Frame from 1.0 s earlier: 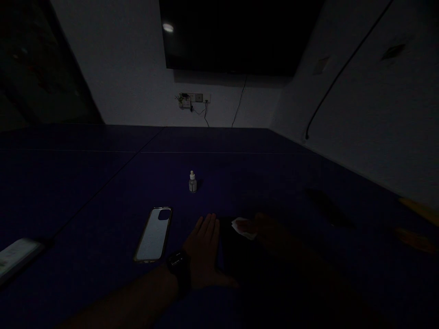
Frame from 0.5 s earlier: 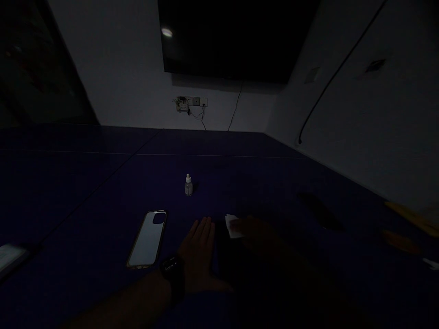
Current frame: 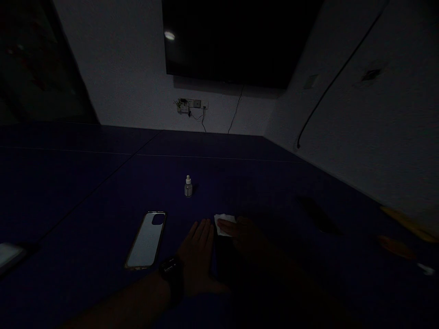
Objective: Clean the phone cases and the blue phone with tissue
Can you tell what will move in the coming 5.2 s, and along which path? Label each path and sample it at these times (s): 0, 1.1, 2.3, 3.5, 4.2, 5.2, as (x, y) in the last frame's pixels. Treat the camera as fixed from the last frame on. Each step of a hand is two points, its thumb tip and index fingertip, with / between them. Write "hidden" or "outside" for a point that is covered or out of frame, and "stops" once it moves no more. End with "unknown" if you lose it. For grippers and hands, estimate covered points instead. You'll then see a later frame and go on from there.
right hand: (236, 241)/(217, 229) (229, 229)/(230, 214) (225, 220)/(229, 215) (231, 220)/(230, 221) (242, 238)/(225, 232) (229, 237)/(217, 234)

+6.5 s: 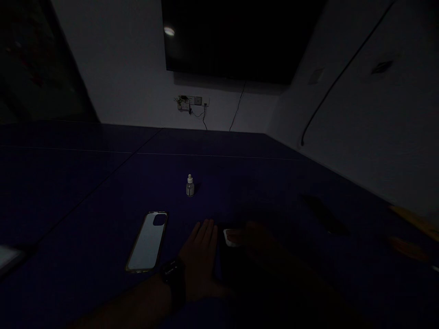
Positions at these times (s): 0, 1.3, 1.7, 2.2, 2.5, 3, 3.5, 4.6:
white tissue: (230, 238) (240, 270) (233, 225) (244, 275) (234, 226) (240, 261) (228, 260) (248, 276)
right hand: (247, 243)/(226, 236) (262, 308)/(238, 270) (245, 251)/(230, 226) (267, 316)/(241, 272) (248, 251)/(232, 227) (260, 296)/(236, 262) (246, 300)/(225, 260) (267, 307)/(241, 279)

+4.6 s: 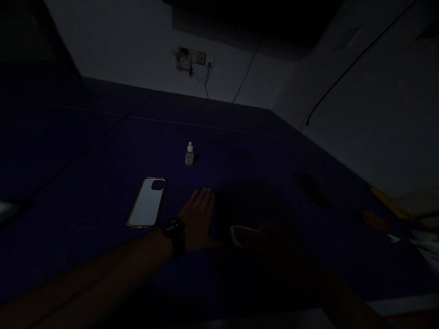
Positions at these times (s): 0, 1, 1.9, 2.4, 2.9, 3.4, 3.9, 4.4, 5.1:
white tissue: (239, 235) (221, 232) (219, 196) (225, 213) (226, 226) (226, 193) (230, 209) (232, 232) (236, 218)
right hand: (252, 257)/(233, 237) (231, 250)/(213, 233) (227, 209)/(213, 196) (234, 229)/(218, 213) (238, 242)/(219, 225) (234, 207)/(221, 195) (239, 222)/(224, 209) (246, 253)/(228, 230) (247, 240)/(232, 218)

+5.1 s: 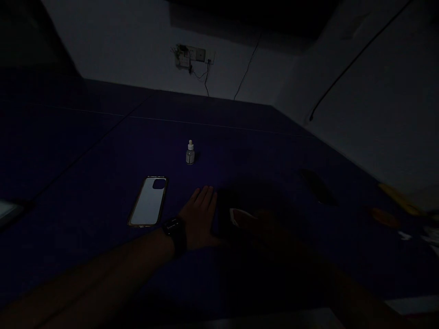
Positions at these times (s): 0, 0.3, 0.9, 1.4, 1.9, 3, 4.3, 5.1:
white tissue: (238, 217) (237, 224) (240, 235) (235, 189) (245, 237) (234, 215) (229, 228) (234, 238)
left hand: (232, 250)/(217, 195) (231, 250)/(217, 195) (232, 248)/(218, 196) (231, 249)/(218, 195) (231, 250)/(218, 195) (227, 249)/(224, 188) stops
right hand: (250, 238)/(234, 217) (251, 241)/(233, 222) (255, 259)/(239, 234) (245, 203)/(233, 190) (260, 265)/(241, 239) (241, 226)/(229, 219) (242, 251)/(224, 229) (248, 256)/(228, 236)

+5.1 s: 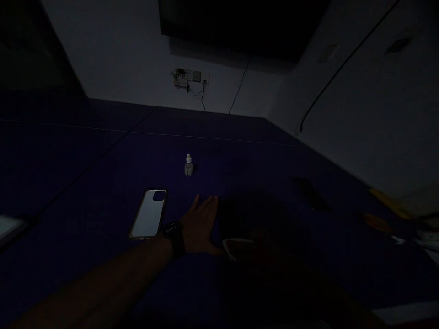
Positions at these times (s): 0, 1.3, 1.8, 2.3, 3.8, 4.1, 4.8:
white tissue: (233, 248) (239, 234) (236, 206) (247, 252) (226, 241) (229, 211) (233, 219)
right hand: (247, 266)/(226, 245) (253, 251)/(234, 235) (245, 220)/(231, 206) (264, 271)/(243, 251) (237, 257)/(221, 244) (234, 221)/(222, 214) (241, 230)/(227, 220)

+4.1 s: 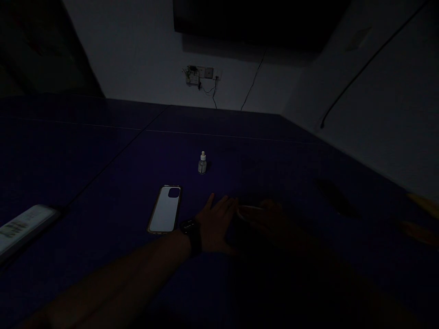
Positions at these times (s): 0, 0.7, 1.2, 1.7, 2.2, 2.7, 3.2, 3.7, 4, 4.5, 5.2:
white tissue: (245, 211) (249, 220) (255, 247) (251, 205) (258, 252) (265, 247) (246, 246) (247, 207) (236, 206) (252, 209) (254, 216)
left hand: (246, 258)/(241, 202) (247, 258)/(240, 202) (246, 258)/(239, 202) (246, 259)/(239, 200) (245, 258)/(239, 200) (245, 259)/(240, 201) (245, 262)/(239, 198) (244, 261)/(237, 195) (245, 261)/(237, 194) (246, 261)/(240, 197) (246, 261)/(240, 197)
right hand: (250, 223)/(237, 214) (258, 232)/(243, 221) (270, 263)/(250, 246) (259, 222)/(246, 208) (273, 274)/(251, 253) (277, 266)/(257, 248) (258, 257)/(243, 248) (252, 217)/(241, 215) (244, 214)/(233, 212) (257, 216)/(246, 214) (261, 224)/(248, 221)

